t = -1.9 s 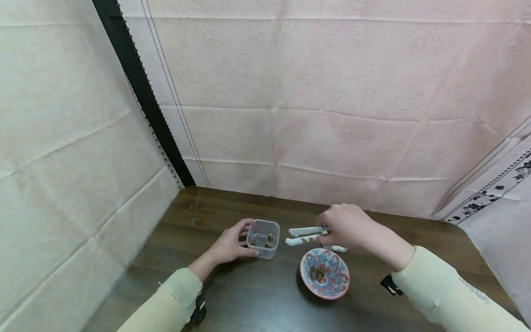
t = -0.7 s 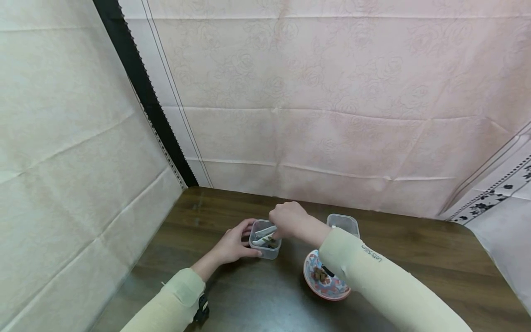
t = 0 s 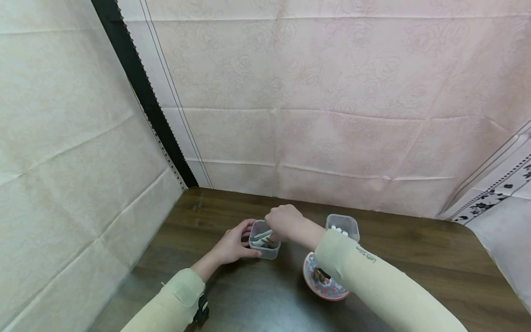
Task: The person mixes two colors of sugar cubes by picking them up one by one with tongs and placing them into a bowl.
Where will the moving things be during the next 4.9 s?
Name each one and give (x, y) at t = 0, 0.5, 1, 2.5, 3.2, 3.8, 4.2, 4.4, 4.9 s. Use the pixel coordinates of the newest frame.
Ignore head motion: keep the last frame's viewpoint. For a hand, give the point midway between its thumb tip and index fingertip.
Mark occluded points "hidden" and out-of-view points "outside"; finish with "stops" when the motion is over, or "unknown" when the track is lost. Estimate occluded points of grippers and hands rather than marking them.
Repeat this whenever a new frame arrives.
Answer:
small white tongs: (265, 237) (273, 232) (290, 230) (342, 254) (339, 256) (333, 245) (326, 237) (322, 234) (309, 227)
right hand: (273, 234) (283, 232) (305, 232) (357, 256) (351, 259) (344, 251) (344, 244) (341, 241) (326, 235)

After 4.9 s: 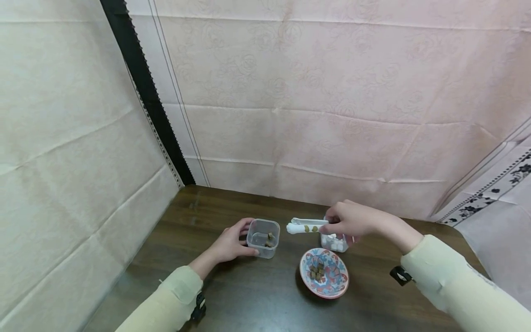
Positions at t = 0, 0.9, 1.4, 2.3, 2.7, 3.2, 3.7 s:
small white tongs: (309, 226) (274, 225) (267, 232) (266, 237) (264, 236) (263, 237) (268, 230)
right hand: (325, 233) (287, 228) (278, 230) (276, 233) (273, 231) (270, 232) (279, 228)

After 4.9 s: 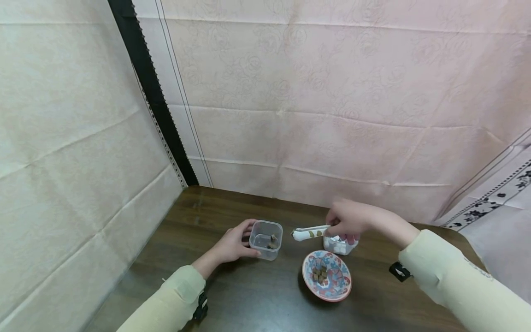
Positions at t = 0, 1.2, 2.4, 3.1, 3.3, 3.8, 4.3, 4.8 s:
small white tongs: (313, 231) (340, 262) (330, 248) (280, 230) (274, 233) (269, 238) (264, 237) (265, 236)
right hand: (330, 237) (355, 268) (345, 254) (295, 230) (288, 231) (279, 235) (272, 234) (274, 232)

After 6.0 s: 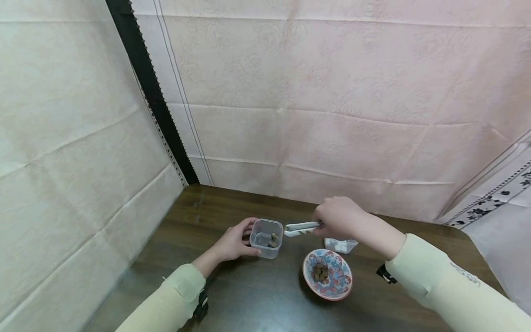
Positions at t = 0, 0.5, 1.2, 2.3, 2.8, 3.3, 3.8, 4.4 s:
small white tongs: (304, 228) (330, 242) (349, 260) (312, 234) (286, 227) (277, 229) (272, 234) (271, 239)
right hand: (319, 231) (349, 244) (361, 263) (326, 236) (300, 228) (288, 225) (280, 226) (279, 230)

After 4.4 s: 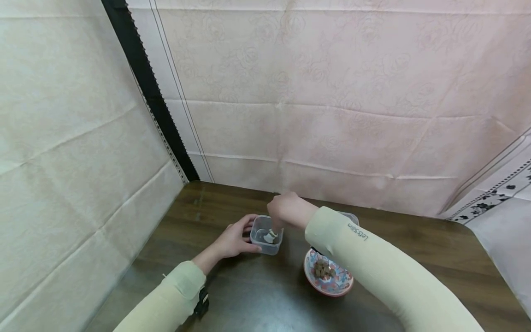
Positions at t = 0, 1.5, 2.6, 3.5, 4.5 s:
small white tongs: (271, 236) (270, 234) (295, 229) (339, 243) (342, 255)
right hand: (279, 227) (279, 226) (314, 228) (357, 246) (358, 259)

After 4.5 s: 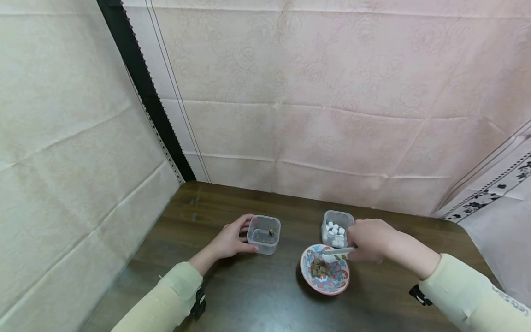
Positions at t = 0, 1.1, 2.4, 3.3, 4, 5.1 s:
small white tongs: (339, 254) (291, 224) (269, 236) (269, 230) (294, 227) (330, 249)
right hand: (354, 258) (307, 225) (273, 228) (282, 225) (313, 227) (348, 250)

